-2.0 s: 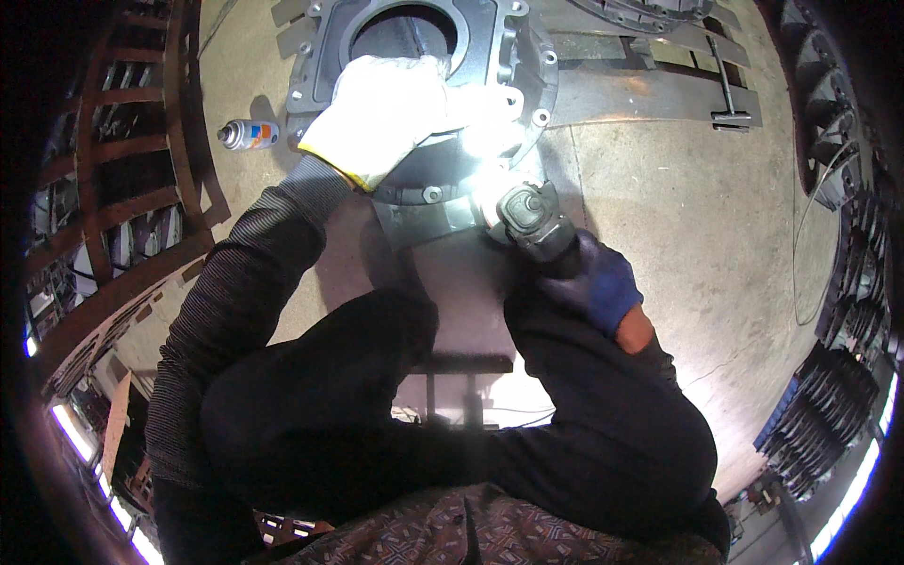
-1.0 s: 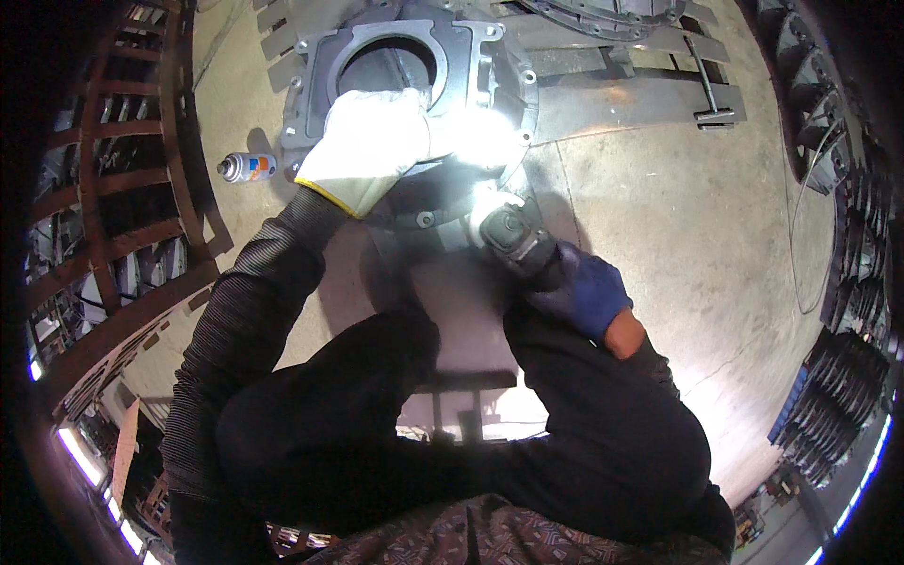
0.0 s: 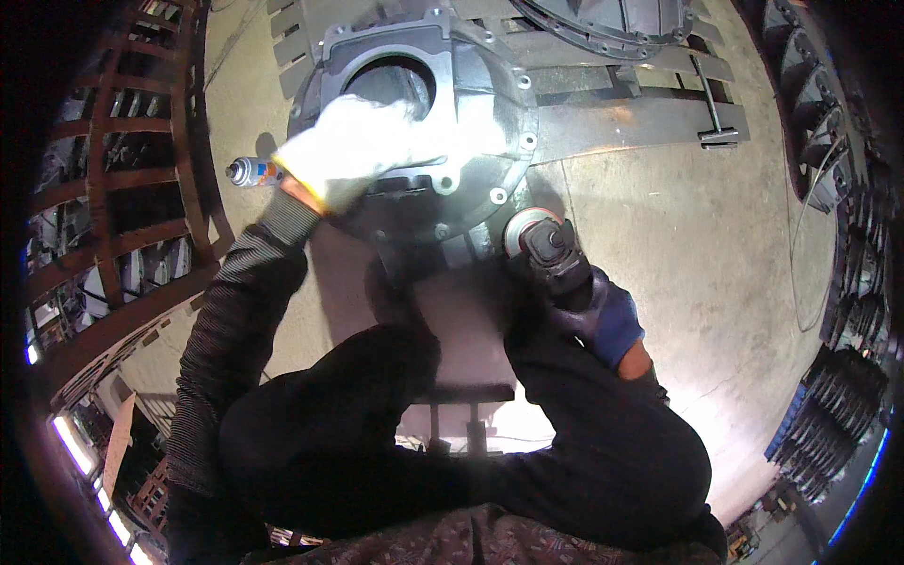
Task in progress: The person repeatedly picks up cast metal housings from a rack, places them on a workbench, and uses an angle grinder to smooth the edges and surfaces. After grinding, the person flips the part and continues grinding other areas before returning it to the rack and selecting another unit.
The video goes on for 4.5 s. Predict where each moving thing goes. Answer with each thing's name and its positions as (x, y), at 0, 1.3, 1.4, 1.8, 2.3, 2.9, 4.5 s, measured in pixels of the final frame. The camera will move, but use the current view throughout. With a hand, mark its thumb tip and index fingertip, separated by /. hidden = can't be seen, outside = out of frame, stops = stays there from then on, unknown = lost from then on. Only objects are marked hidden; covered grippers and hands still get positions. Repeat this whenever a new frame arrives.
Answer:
gray cast metal bell housing: (412, 120) (429, 125) (430, 124) (426, 123) (426, 134) (424, 136) (434, 136)
left hand: (390, 159)/(413, 128) (427, 170)/(423, 137) (412, 167)/(414, 140) (412, 168)/(426, 144) (426, 171)/(437, 137) (429, 176)/(451, 148) (434, 171)/(452, 141)

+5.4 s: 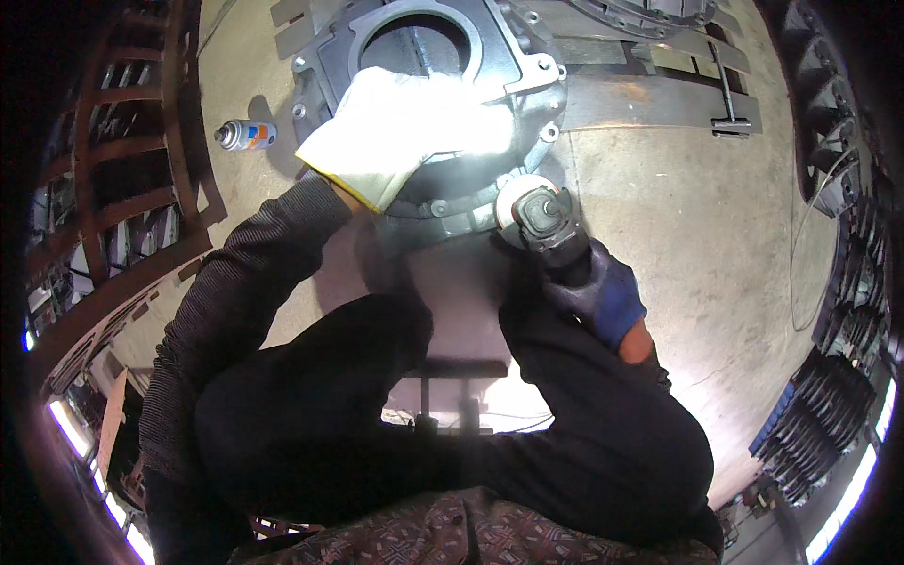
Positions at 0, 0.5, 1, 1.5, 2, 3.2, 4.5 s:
gray cast metal bell housing: hidden hidden hidden hidden (429, 75) (432, 174) (386, 113)
angle grinder: (551, 230) (537, 224) (558, 234) (632, 248) (672, 289) hidden hidden
right hand: (547, 282)/(570, 245) (539, 281)/(561, 238) (546, 281)/(571, 247) (614, 270)/(621, 257) (649, 300)/(671, 298) (650, 158)/(628, 126) (580, 119)/(594, 101)

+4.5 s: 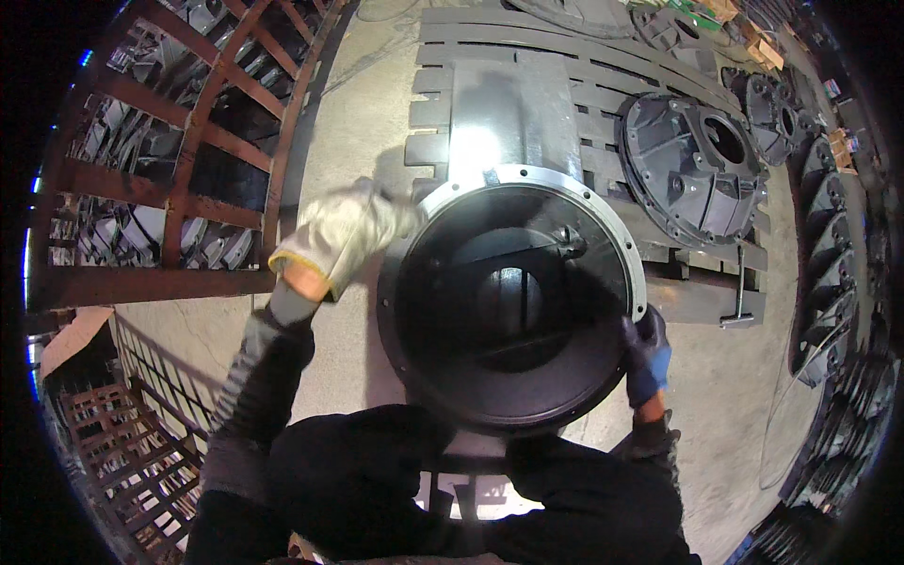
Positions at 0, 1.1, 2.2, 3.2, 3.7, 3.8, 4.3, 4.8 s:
gray cast metal bell housing: (513, 297) (543, 271) (536, 256) (560, 265) (680, 338) (683, 332) (775, 240) (765, 233)
metal T-handle tool: (740, 297) (740, 297) (740, 297) (740, 297) (740, 297) (740, 297) (740, 297) (715, 309)
left hand: (370, 232)/(380, 210) (434, 300)/(445, 278) (435, 272)/(430, 220) (450, 292)/(448, 282) (572, 317)/(587, 304) (579, 305)/(590, 300) (753, 255)/(729, 260) (716, 243)/(727, 208)
right hand: (624, 319)/(637, 303) (657, 281)/(669, 266) (662, 277)/(656, 250) (629, 290)/(637, 275) (725, 338)/(724, 330) (730, 327)/(726, 325) (736, 310)/(725, 311) (710, 317)/(715, 319)

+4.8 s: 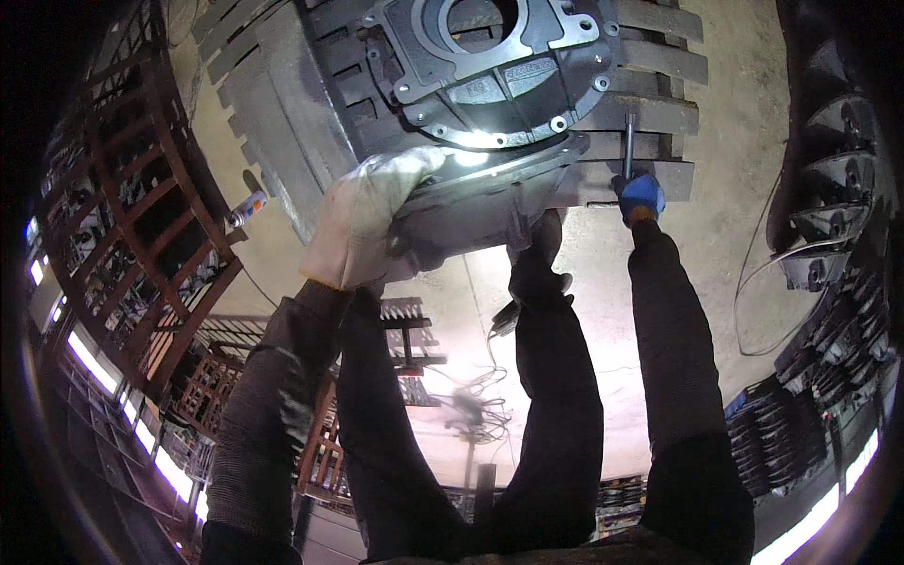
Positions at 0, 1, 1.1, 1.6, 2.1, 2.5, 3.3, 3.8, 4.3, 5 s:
gray cast metal bell housing: (473, 201) (441, 225) (439, 231) (440, 229) (428, 232) (426, 230) (431, 232) (429, 220) (442, 219) (443, 210)
metal T-handle tool: (627, 167) (436, 330) (446, 325) (444, 317) (434, 345) (429, 337) (442, 396) (444, 324) (434, 310) hidden
left hand: (415, 213)/(431, 159) (412, 210)/(433, 183) (413, 223)/(437, 199) (427, 238)/(442, 218) (414, 241)/(431, 228) (409, 233)/(427, 216) (415, 242)/(433, 224) (377, 243)/(392, 203) (465, 274)/(477, 227) (480, 281)/(443, 256)
right hand: (613, 178)/(628, 178) (447, 353)/(435, 313) (462, 350)/(450, 311) (430, 328)/(426, 301) (442, 401)/(430, 371) (425, 364)/(424, 343) (462, 446)/(455, 414) (440, 344)/(439, 340) (427, 330)/(430, 327) (424, 334)/(430, 330)

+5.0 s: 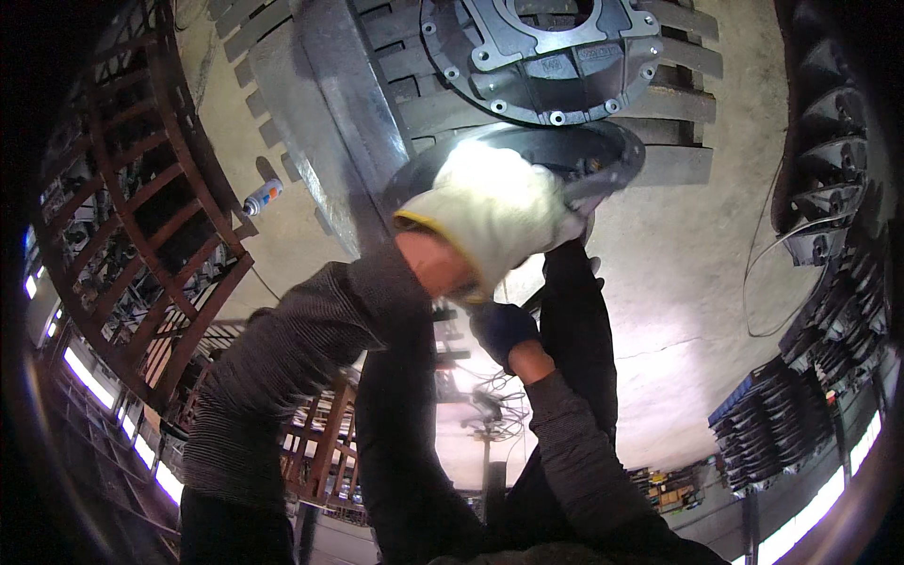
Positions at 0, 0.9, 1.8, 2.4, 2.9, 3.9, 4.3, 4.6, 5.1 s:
gray cast metal bell housing: (523, 177) (519, 178) (538, 178) (533, 179) (534, 176) (547, 168) (542, 171) (521, 150) (486, 412)
metal T-handle tool: hidden (528, 292) (633, 253) (610, 218) (630, 273) (735, 192) (661, 136) stops
left hand: (564, 245)/(519, 225) (507, 185)/(500, 153) (549, 194)/(553, 181) (538, 193)/(550, 176) (545, 207)/(551, 201) (564, 202)/(538, 184) (555, 191)/(535, 191) (556, 185)/(534, 183) (426, 489)/(438, 462)
right hand: (473, 318)/(476, 314) (523, 329)/(522, 299) (631, 286)/(625, 255) (599, 224)/(591, 220) (633, 308)/(629, 293) (726, 193)/(716, 179) (650, 165)/(638, 166) (562, 177)/(548, 175) (565, 344)/(533, 321)

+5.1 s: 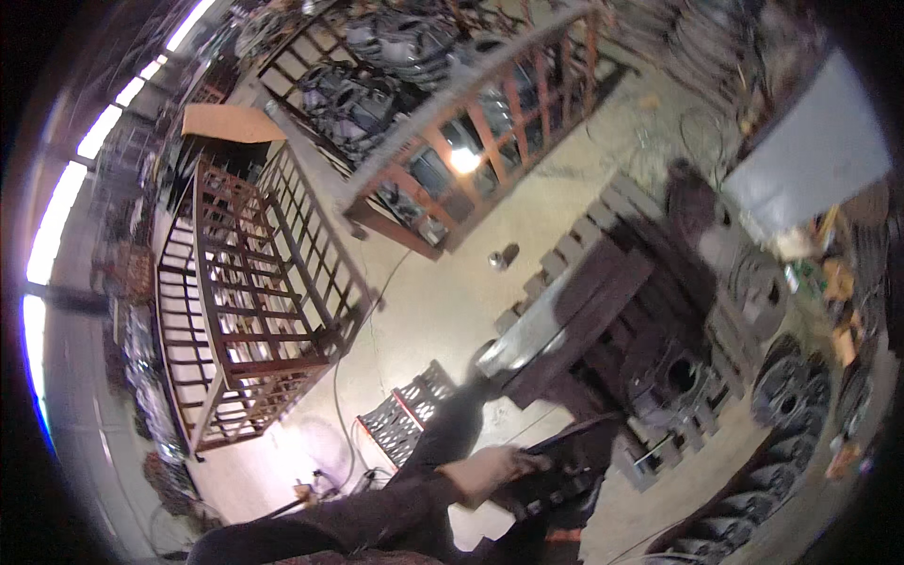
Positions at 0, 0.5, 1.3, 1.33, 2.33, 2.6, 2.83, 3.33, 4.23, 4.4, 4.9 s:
gray cast metal bell housing: (558, 469) (391, 386) (257, 231) (254, 224) (218, 98) (240, 86) (250, 84) (270, 92) (327, 84) (328, 90) (335, 93)
left hand: (527, 474)/(542, 467) (308, 414)/(331, 411) (201, 233)/(214, 250) (199, 227)/(211, 244) (196, 110)/(201, 116) (215, 96)/(223, 97) (236, 87)/(242, 85) (256, 80)/(260, 80) (307, 75)/(312, 75) (311, 79)/(315, 79) (318, 82)/(320, 83)
right hand: (593, 473)/(584, 458) (451, 402)/(455, 383) (307, 238)/(310, 230) (302, 232)/(305, 224) (225, 94)/(232, 98) (236, 100)/(249, 95) (234, 102)/(246, 92) (299, 94)/(309, 94) (359, 84)/(361, 91) (358, 92)/(363, 96) (363, 95)/(368, 103)

